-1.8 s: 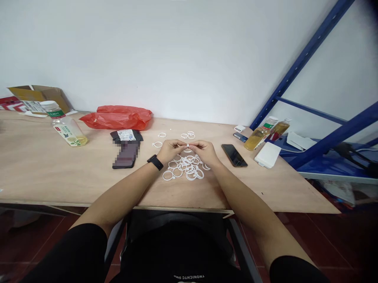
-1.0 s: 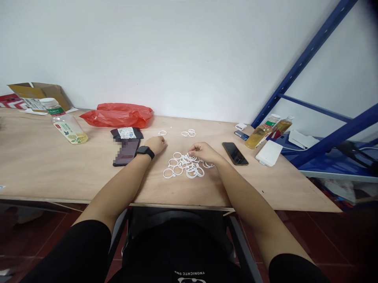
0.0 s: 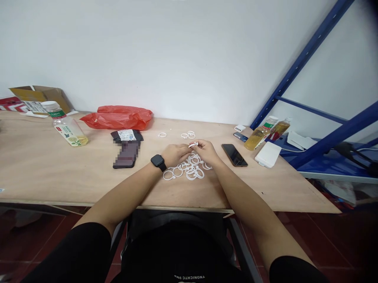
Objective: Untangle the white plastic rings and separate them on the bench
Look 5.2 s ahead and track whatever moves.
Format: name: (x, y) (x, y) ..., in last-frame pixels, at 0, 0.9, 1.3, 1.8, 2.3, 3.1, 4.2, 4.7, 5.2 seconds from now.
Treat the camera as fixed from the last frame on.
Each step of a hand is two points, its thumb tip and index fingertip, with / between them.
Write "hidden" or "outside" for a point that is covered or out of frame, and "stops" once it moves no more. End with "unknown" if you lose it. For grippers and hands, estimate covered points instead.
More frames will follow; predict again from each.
white plastic ring: (193, 145) (187, 150) (185, 141) (190, 154) hidden hidden hidden hidden hidden
white plastic ring: (162, 134) (162, 134) (162, 134) (165, 135) (190, 144) (190, 148) (191, 148) (189, 155) hidden
left hand: (190, 154)/(191, 153) (189, 145)/(188, 147) (185, 143)/(185, 144) (170, 142)/(169, 139) (190, 150)/(189, 150) (192, 144)/(191, 142) (189, 143)/(188, 147) (191, 155)/(189, 155) (189, 152)/(188, 154)
right hand: (191, 146)/(188, 144) (190, 146)/(188, 146) (189, 145)/(188, 145) (185, 156)/(185, 156) (194, 141)/(192, 140) (191, 145)/(191, 143) (188, 144)/(191, 145) (191, 139)/(190, 138) (187, 140)/(184, 137)

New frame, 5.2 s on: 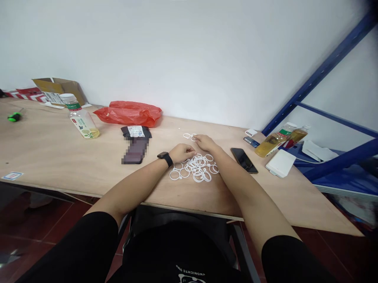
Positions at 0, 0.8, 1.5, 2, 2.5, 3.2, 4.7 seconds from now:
white plastic ring: (194, 138) (192, 141) (195, 147) (195, 149) (192, 152) hidden hidden
white plastic ring: hidden hidden hidden (191, 140) (192, 142) (194, 143) (190, 154)
left hand: (197, 153)/(195, 155) (187, 136)/(187, 135) (195, 144)/(195, 142) (196, 146)/(195, 138) (191, 147)/(192, 145) (191, 144)/(194, 139) (187, 148)/(189, 146)
right hand: (194, 140)/(192, 137) (197, 142)/(194, 142) (195, 144)/(195, 143) (194, 145)/(195, 145) (198, 145)/(193, 140) (196, 143)/(197, 145) (197, 152)/(196, 153)

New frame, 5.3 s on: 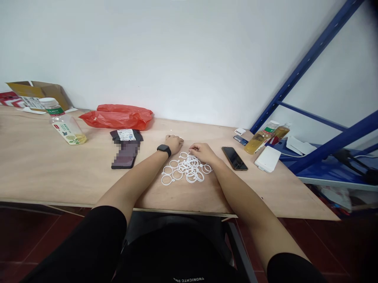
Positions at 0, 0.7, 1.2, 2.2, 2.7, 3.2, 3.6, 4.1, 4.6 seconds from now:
white plastic ring: (176, 137) (185, 146) (187, 147) (189, 153) hidden hidden hidden hidden hidden
left hand: (182, 144)/(183, 143) (189, 147)/(186, 142) (189, 145)/(186, 144) (187, 152)/(188, 152) (186, 152)/(188, 154) (189, 154)/(192, 149) (191, 153)/(192, 152) stops
right hand: (191, 150)/(189, 151) (187, 146)/(186, 143) (188, 145)/(188, 144) (195, 154)/(190, 152) (190, 156)/(185, 155) (191, 150)/(189, 153) stops

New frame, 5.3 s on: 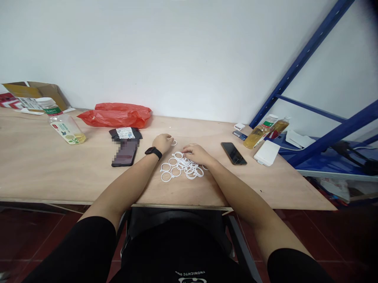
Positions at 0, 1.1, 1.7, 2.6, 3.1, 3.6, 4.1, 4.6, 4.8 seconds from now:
white plastic ring: (185, 156) (191, 148) (173, 142) hidden hidden hidden hidden hidden hidden
white plastic ring: hidden hidden (183, 155) (186, 146) (187, 147) (187, 146) (187, 142) (175, 142) hidden
white plastic ring: hidden hidden hidden hidden hidden hidden hidden (185, 157) (189, 147)
left hand: (172, 138)/(172, 138) (190, 148)/(188, 149) (171, 136)/(169, 137) (190, 148)/(185, 151) (191, 149)/(186, 152) (191, 149)/(185, 153) (187, 143)/(186, 147) (179, 142)/(178, 138) (189, 142)/(188, 143)
right hand: (185, 155)/(181, 154) (193, 144)/(190, 144) (180, 159)/(179, 157) (190, 146)/(185, 145) (189, 147)/(186, 146) (190, 147)/(187, 146) (191, 143)/(190, 136) (185, 156)/(183, 156) (187, 146)/(186, 148)

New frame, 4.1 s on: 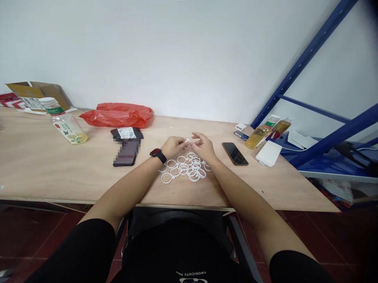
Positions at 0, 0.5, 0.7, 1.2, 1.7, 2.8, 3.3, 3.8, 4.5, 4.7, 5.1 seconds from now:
white plastic ring: (188, 142) (176, 142) hidden hidden hidden hidden hidden hidden hidden hidden hidden
white plastic ring: hidden (186, 157) (190, 148) (186, 145) (188, 144) (185, 142) (174, 142) hidden hidden hidden hidden
white plastic ring: hidden hidden hidden hidden hidden hidden (192, 155) (190, 144) (192, 146) stops
left hand: (188, 143)/(187, 147) (180, 142)/(179, 138) (190, 142)/(190, 143) (185, 143)/(185, 143) (186, 147)/(189, 143) (183, 139)/(183, 140) (171, 137)/(171, 135) (192, 146)/(189, 151) (192, 146)/(190, 150) stops
right hand: (192, 143)/(191, 136) (186, 156)/(184, 156) (188, 146)/(187, 148) (185, 150)/(190, 143) (189, 145)/(188, 146) (191, 145)/(187, 141) (192, 154)/(191, 156) (193, 144)/(191, 141) (193, 146)/(191, 144) stops

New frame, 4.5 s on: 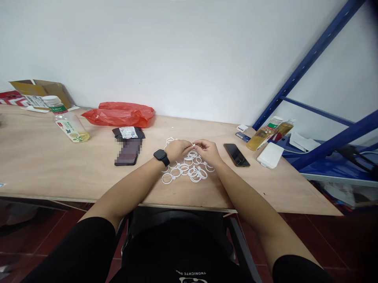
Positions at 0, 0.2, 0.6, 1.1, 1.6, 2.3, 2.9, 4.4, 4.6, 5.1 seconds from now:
white plastic ring: (193, 147) (193, 147) (193, 148) (181, 142) (175, 142) hidden hidden hidden hidden hidden
white plastic ring: hidden hidden hidden hidden (192, 155) (191, 146) (193, 148) (189, 143) stops
left hand: (194, 147)/(191, 150) (193, 148)/(190, 150) (194, 150)/(190, 150) (181, 139)/(178, 143) (172, 139)/(168, 141) (191, 144)/(188, 150) (195, 150)/(191, 152) (190, 150)/(187, 153) (188, 156)/(187, 158) (188, 159)/(187, 160)
right hand: (195, 146)/(192, 144) (195, 146)/(193, 146) (196, 148)/(193, 146) (195, 146)/(192, 141) (195, 154)/(195, 155) (196, 145)/(193, 142) (196, 149)/(194, 147) (197, 142)/(197, 142) (198, 141)/(197, 142) (194, 145)/(193, 145)

